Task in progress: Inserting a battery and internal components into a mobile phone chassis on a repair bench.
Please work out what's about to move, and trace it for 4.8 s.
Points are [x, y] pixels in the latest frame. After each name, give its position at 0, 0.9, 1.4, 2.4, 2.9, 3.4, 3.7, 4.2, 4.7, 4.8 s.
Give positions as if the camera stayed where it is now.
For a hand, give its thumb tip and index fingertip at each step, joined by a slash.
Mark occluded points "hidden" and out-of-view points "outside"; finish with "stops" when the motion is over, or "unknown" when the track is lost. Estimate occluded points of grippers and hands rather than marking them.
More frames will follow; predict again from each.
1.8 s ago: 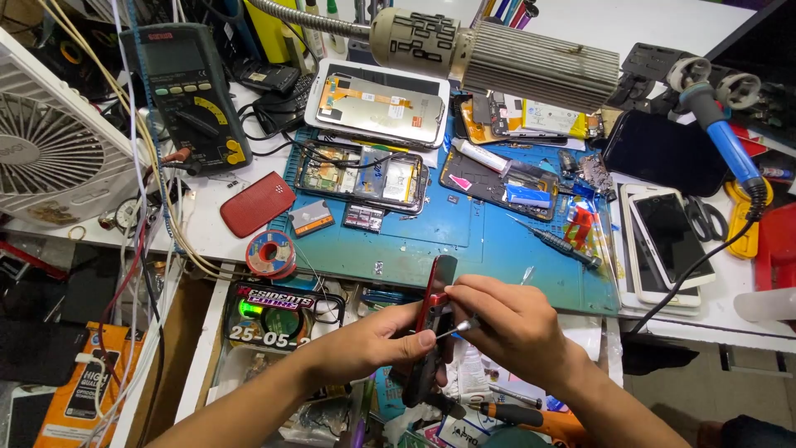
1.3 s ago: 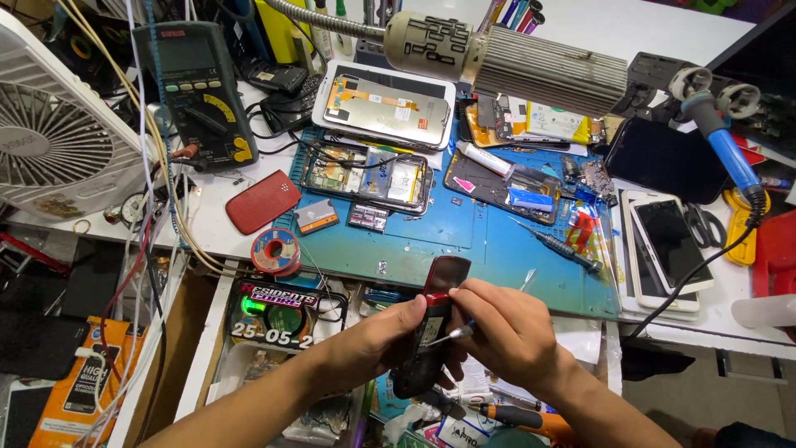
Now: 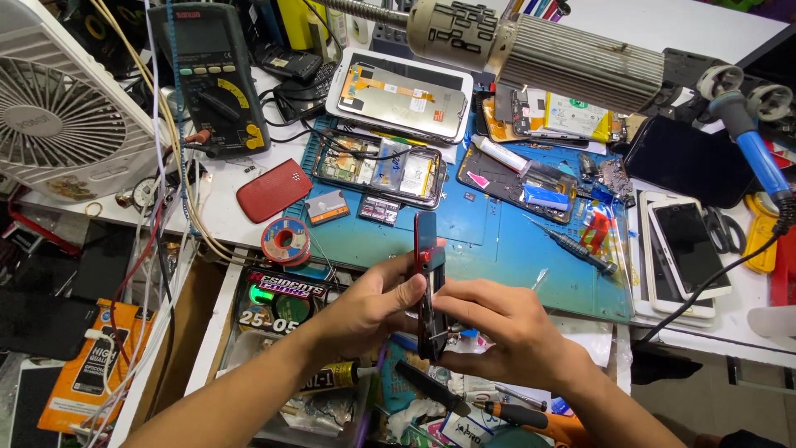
red and black slider phone: [430, 286] [428, 283] [430, 284] [438, 264] [440, 300] [461, 316] [460, 316] [448, 290] [417, 268] [426, 273]
silver metal pry tool: [469, 333] [467, 332] [469, 332] [482, 330] [495, 327] [509, 325] [518, 323] [527, 280] [509, 264] [513, 263]
left hand: [424, 277]/[450, 242] [423, 277]/[440, 240] [424, 275]/[444, 242] [410, 260]/[454, 267] [420, 274]/[466, 279] [461, 343]/[483, 322] [459, 365]/[483, 295] [455, 350]/[457, 269] [380, 231]/[438, 236] [391, 243]/[440, 230]
right hand: [432, 360]/[433, 303] [438, 348]/[437, 302] [440, 351]/[435, 303] [441, 363]/[454, 294] [491, 291]/[481, 242] [489, 300]/[482, 278] [484, 338]/[477, 299] [527, 294]/[504, 266] [503, 257]/[507, 228] [502, 264]/[502, 240]

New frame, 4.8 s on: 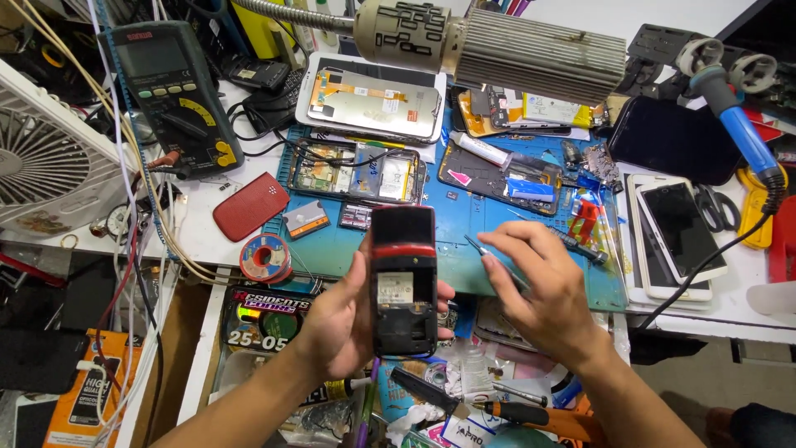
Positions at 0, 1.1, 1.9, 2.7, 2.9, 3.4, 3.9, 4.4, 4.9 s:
red and black slider phone: [404, 281] [446, 312] [445, 314] [437, 337] [442, 343] [412, 295] [423, 303] stops
left hand: [365, 254]/[417, 235] [431, 332]/[458, 280] [433, 334]/[458, 281] [436, 372]/[460, 271] [435, 362]/[462, 275] [438, 319]/[397, 268] [426, 312]/[424, 291] [431, 319]/[434, 298] [431, 314]/[430, 293]
right hand: [485, 265]/[483, 240] [448, 327]/[459, 312] [447, 329]/[451, 318] [446, 331]/[447, 321] [453, 330]/[458, 327] [438, 308]/[427, 290] [451, 313]/[438, 297] [465, 313]/[449, 297] [465, 311]/[450, 296]

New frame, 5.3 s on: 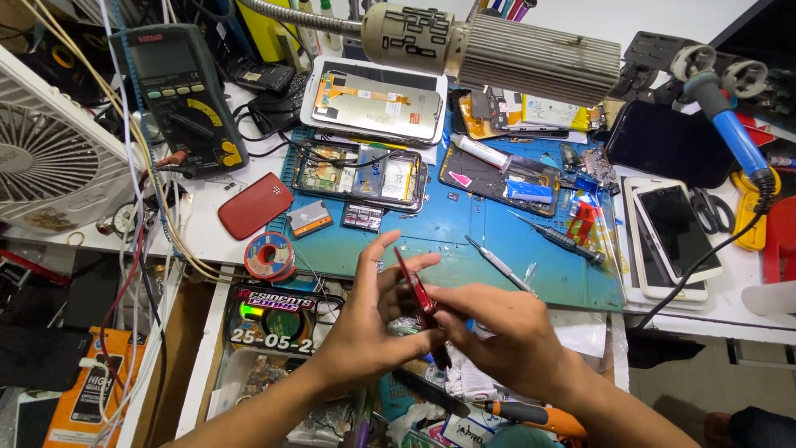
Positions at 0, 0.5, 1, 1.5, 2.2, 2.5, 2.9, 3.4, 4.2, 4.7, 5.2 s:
red and black slider phone: [423, 306] [440, 343] [441, 354] [441, 353] [425, 310] [427, 310] [431, 312] [420, 330] [417, 327] [415, 336] [422, 322]
left hand: [442, 340]/[402, 237] [441, 381]/[456, 270] [434, 386]/[466, 283] [439, 376]/[462, 282] [430, 322]/[450, 308] [431, 319]/[452, 310] [435, 323]/[454, 317] [425, 303]/[461, 284] [425, 300]/[454, 275] [429, 306]/[452, 280] [425, 292]/[456, 274]
right hand: [440, 320]/[432, 293] [453, 337]/[452, 322] [447, 356]/[455, 337] [450, 346]/[460, 324] [436, 320]/[448, 311] [450, 318]/[448, 313] [454, 319]/[450, 313] [450, 311]/[455, 306] [449, 296]/[439, 299] [447, 313]/[442, 318] [447, 309]/[444, 297]

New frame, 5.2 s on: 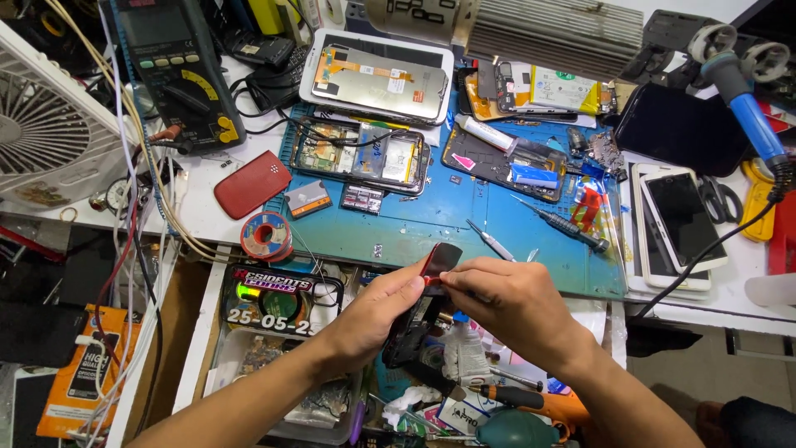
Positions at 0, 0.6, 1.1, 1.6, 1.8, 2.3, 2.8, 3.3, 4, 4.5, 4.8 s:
red and black slider phone: [420, 307] [404, 309] [408, 329] [411, 285] [405, 298] [403, 303] [411, 289] [412, 298] [422, 285] [426, 293] [426, 297]
left hand: [425, 277]/[456, 260] [413, 270]/[438, 286] [417, 313]/[452, 313] [430, 302]/[434, 279] [429, 301]/[425, 293] [421, 300]/[408, 293] [429, 305]/[420, 276] [429, 306]/[423, 246] [424, 304]/[440, 246] [427, 310]/[446, 262] [427, 311]/[446, 255]
right hand: [446, 295]/[444, 283] [463, 285]/[459, 260] [458, 306]/[460, 279] [435, 321]/[452, 291] [431, 316]/[451, 296] [436, 316]/[448, 306] [437, 309]/[452, 298] [440, 296]/[446, 271] [434, 300]/[439, 291] [435, 309]/[442, 307] [443, 309]/[446, 307]

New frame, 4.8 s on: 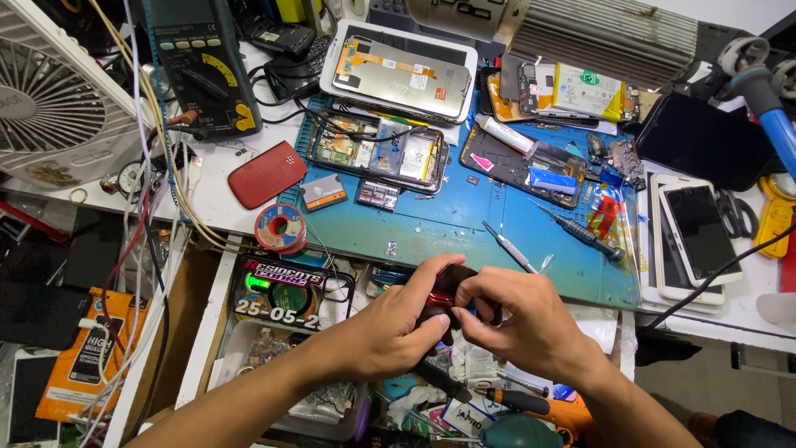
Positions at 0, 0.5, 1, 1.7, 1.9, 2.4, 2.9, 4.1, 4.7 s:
red and black slider phone: [444, 300] [434, 314] [427, 308] [429, 310] [427, 309] [428, 309] [427, 310] [432, 289] [430, 281]
left hand: [448, 314]/[466, 258] [441, 326]/[473, 288] [435, 315]/[465, 247] [439, 305]/[462, 263] [435, 304]/[458, 260] [442, 294]/[460, 274] [432, 320]/[460, 248] [431, 273]/[419, 195] [425, 269]/[416, 188]
right hand: [460, 312]/[463, 310] [464, 299]/[471, 300] [451, 304]/[446, 280] [449, 299]/[445, 290] [447, 300]/[447, 289] [441, 300]/[451, 285] [448, 297]/[448, 280] [445, 357]/[436, 300] [454, 345]/[437, 295]

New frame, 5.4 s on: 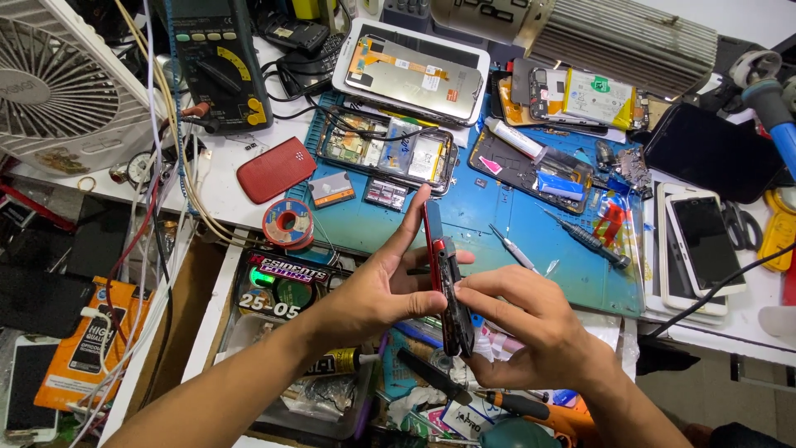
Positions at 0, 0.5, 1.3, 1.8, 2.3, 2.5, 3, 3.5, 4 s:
red and black slider phone: [446, 280] [446, 283] [447, 283] [446, 276] [438, 270] [443, 269] [424, 253] [437, 266] [436, 267]
left hand: [444, 300]/[421, 189] [444, 301]/[429, 188] [442, 302]/[426, 190] [437, 288]/[421, 192] [419, 254]/[429, 197] [431, 262]/[409, 177] [429, 255]/[394, 185] [442, 275]/[415, 191] [444, 279]/[416, 195]
right hand: [469, 344]/[458, 292] [475, 342]/[456, 296] [480, 346]/[457, 299] [452, 357]/[457, 286] [437, 343]/[437, 293] [476, 335]/[465, 284] [473, 310]/[456, 268] [461, 304]/[455, 276] [460, 305]/[454, 278]

